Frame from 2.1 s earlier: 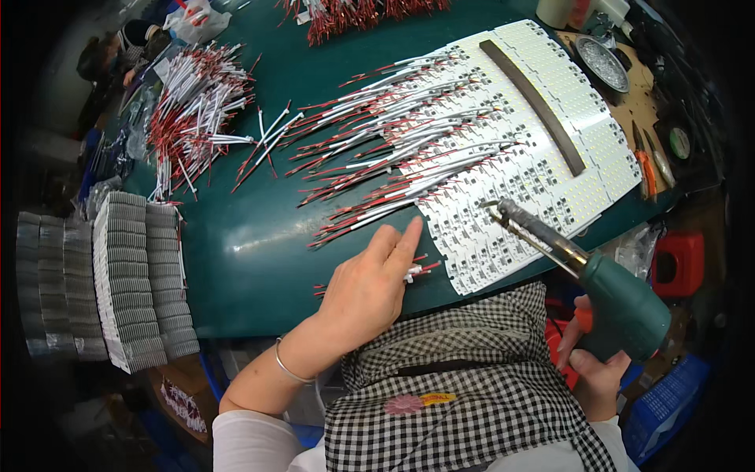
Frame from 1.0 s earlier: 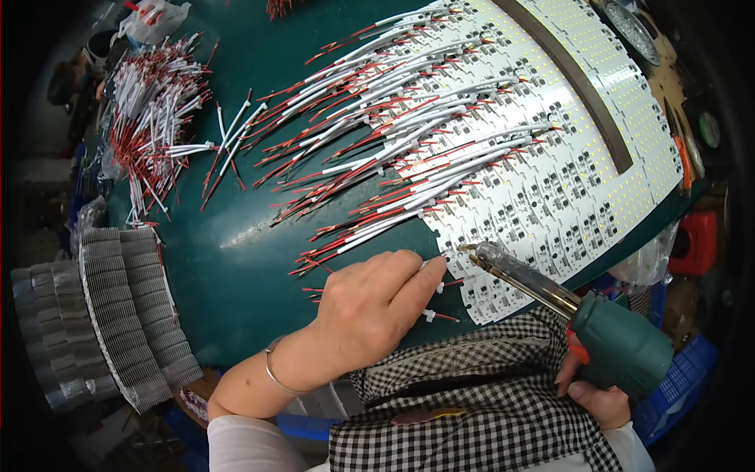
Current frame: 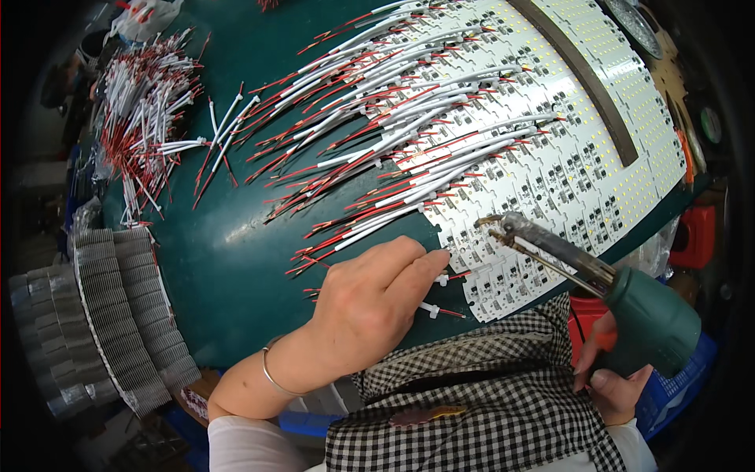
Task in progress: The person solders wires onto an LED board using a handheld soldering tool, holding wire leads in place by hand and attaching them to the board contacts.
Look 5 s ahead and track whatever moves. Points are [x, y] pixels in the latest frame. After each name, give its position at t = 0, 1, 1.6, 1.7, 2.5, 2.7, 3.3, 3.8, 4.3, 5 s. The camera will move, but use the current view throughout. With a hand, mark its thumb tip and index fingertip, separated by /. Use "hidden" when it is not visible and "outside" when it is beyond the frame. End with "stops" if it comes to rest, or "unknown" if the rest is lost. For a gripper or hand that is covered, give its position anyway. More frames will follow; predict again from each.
green soldering gun: [629, 300] [588, 331] [639, 307] [641, 308] [620, 313] [615, 314] [594, 308] [626, 305] [604, 326] [630, 313]
left hand: [397, 278]/[442, 255] [418, 283]/[440, 263] [417, 286]/[441, 264] [410, 285]/[442, 264] [412, 275]/[448, 247] [414, 273]/[446, 249] [404, 279]/[453, 249] [415, 280]/[447, 248] [397, 278]/[456, 257] [411, 292]/[457, 255]
right hand: [587, 381]/[597, 317] [565, 396]/[576, 334] [601, 381]/[610, 319] [606, 380]/[612, 317] [594, 387]/[608, 320] [587, 389]/[596, 325] [567, 370]/[581, 340] [592, 381]/[604, 316] [576, 389]/[589, 325] [598, 383]/[611, 317]

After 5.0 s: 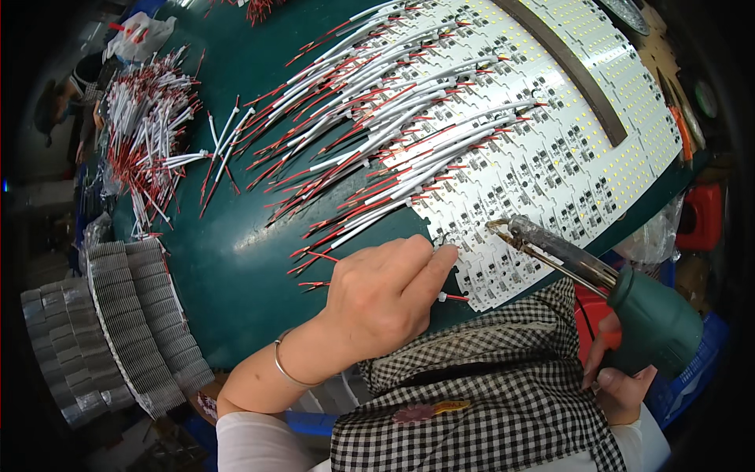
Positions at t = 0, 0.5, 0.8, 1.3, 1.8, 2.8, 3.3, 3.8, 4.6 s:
green soldering gun: [632, 299] [597, 318] [633, 296] [649, 297] [640, 295] [616, 301] [610, 299] [597, 294] [598, 295]
small bunch of white-sleeved wires: [387, 277] [386, 277] [385, 277] [362, 267] [378, 254] [381, 265] stops
left hand: [408, 286]/[448, 247] [410, 284]/[448, 249] [408, 284]/[446, 251] [387, 262]/[427, 234] [418, 240]/[457, 211] [423, 260]/[454, 236] [426, 264]/[454, 233] [423, 265]/[454, 236] [421, 256]/[450, 237]
right hand: [601, 372]/[614, 304] [569, 384]/[588, 322] [600, 374]/[598, 316] [616, 373]/[620, 305] [610, 372]/[628, 301] [587, 381]/[590, 315] [582, 374]/[590, 307] [576, 361]/[585, 311] [574, 366]/[580, 310]

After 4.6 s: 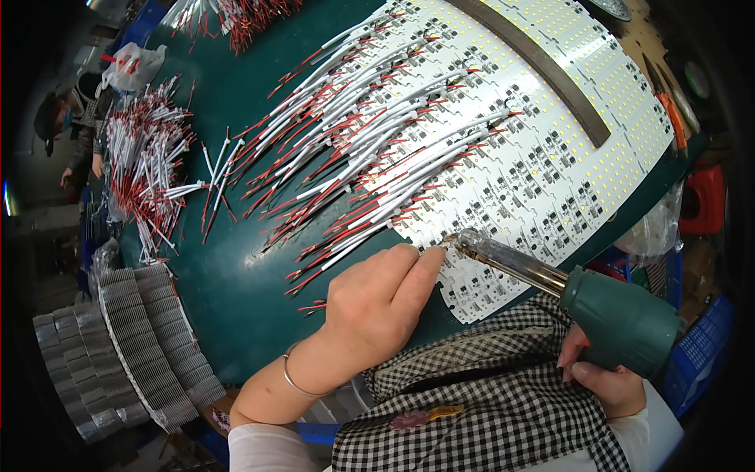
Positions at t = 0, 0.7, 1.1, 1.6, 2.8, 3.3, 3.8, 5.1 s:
green soldering gun: [591, 299] [620, 296] [604, 314] [590, 323] hidden hidden [675, 156] [670, 216]
larger bunch of white-sleeved wires: [218, 178] [218, 178] [218, 178] [218, 178] [218, 178] [216, 183] [201, 162] [186, 272]
left hand: [408, 272]/[434, 253] [410, 271]/[434, 253] [414, 263]/[439, 255] [410, 277]/[442, 258] [321, 286]/[322, 272] [228, 194]/[193, 170] [211, 164]/[202, 161] [209, 234]/[197, 231]
right hand: [568, 371]/[574, 314] [591, 379]/[595, 310] [581, 382]/[590, 313] [565, 378]/[572, 331] [665, 62]/[667, 63] unknown

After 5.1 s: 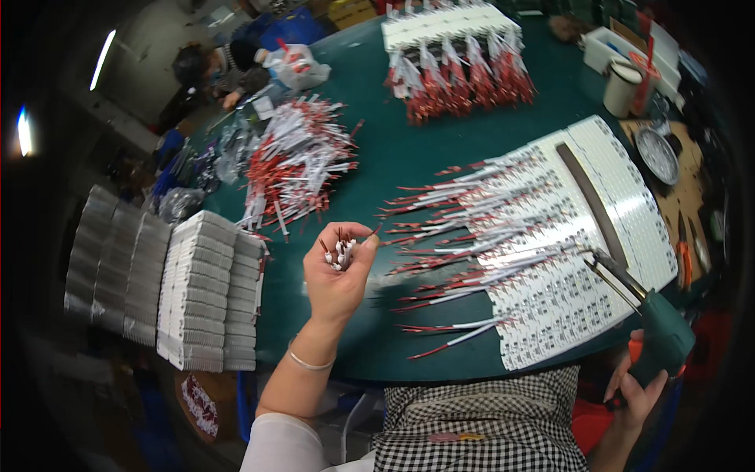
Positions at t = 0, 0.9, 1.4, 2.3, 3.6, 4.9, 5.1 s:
green soldering gun: [656, 316] [612, 378] [609, 377] [600, 331] [625, 335] [627, 364] [626, 366]
larger bunch of white-sleeved wires: [342, 253] [477, 329] [476, 330] [485, 357] [476, 349] [474, 334] [474, 334]
left hand: [369, 238]/[359, 231] [484, 328]/[513, 304] [485, 331]/[511, 307] [493, 364]/[527, 340] [487, 349]/[518, 326] [484, 333]/[514, 308] [483, 333]/[513, 308]
right hand: [629, 373]/[640, 327] [580, 432]/[602, 383] [584, 423]/[600, 380] [557, 403]/[579, 342] [576, 389]/[603, 340] [592, 405]/[606, 373] [595, 408]/[609, 376]

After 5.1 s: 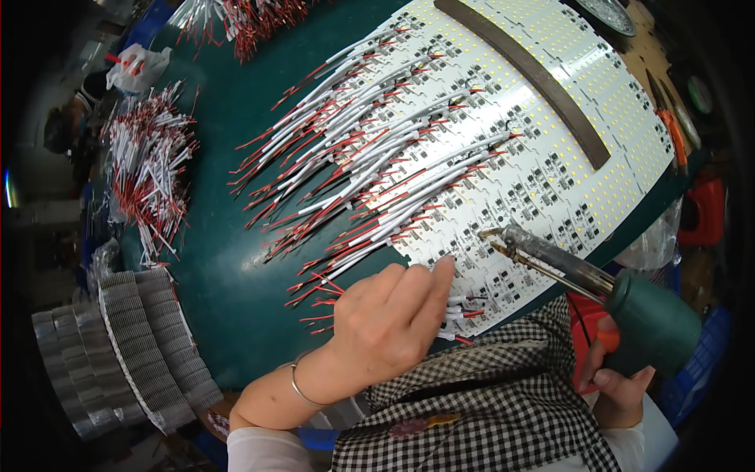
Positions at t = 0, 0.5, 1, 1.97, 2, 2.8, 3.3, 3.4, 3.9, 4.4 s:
green soldering gun: [631, 301] [601, 331] [589, 334] [670, 291] [667, 293] [626, 308] [615, 309] [611, 309] [589, 319] [628, 312]
larger bunch of white-sleeved wires: [400, 313] [394, 313] [401, 310] [379, 304] [381, 302] [405, 299] stops
left hand: [416, 302]/[446, 260] [424, 293]/[446, 264] [424, 296]/[449, 266] [419, 286]/[417, 257] [418, 283]/[407, 255] [427, 281]/[453, 251] stops
right hand: [598, 370]/[610, 308] [576, 392]/[589, 335] [573, 385]/[580, 338] [632, 374]/[643, 304] [632, 373]/[641, 304] [599, 383]/[609, 320] [587, 380]/[599, 320] [582, 381]/[594, 324] [564, 374]/[577, 328] [598, 384]/[608, 321]

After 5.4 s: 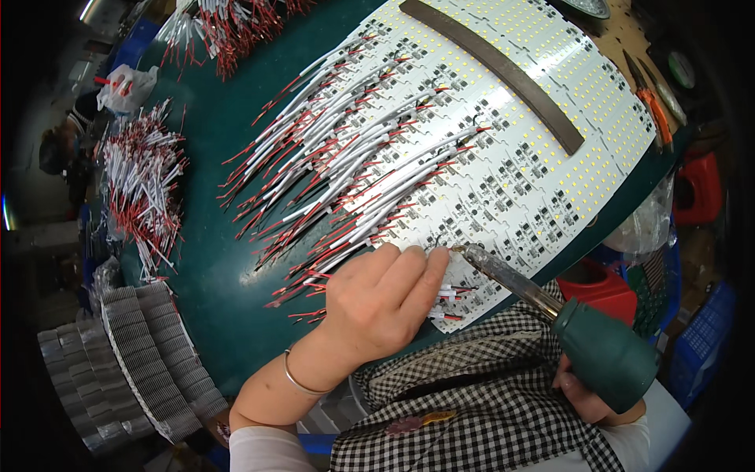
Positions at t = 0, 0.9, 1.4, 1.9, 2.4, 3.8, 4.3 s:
green soldering gun: [579, 333] [651, 287] [629, 292] [629, 289] [620, 292] [634, 279] [613, 307]
larger bunch of white-sleeved wires: [392, 297] [367, 288] [391, 270] [389, 287] [389, 281] [391, 279] [391, 267]
left hand: [420, 281]/[435, 250] [389, 262]/[406, 219] [412, 256]/[449, 198] [410, 263]/[435, 229] [417, 261]/[446, 229] [417, 264]/[449, 225] [415, 255]/[455, 232]
right hand: [561, 381]/[565, 335] [610, 378]/[632, 297] [589, 368]/[612, 300] [593, 366]/[614, 294] [595, 366]/[605, 297] [599, 350]/[606, 289] [580, 377]/[591, 319]

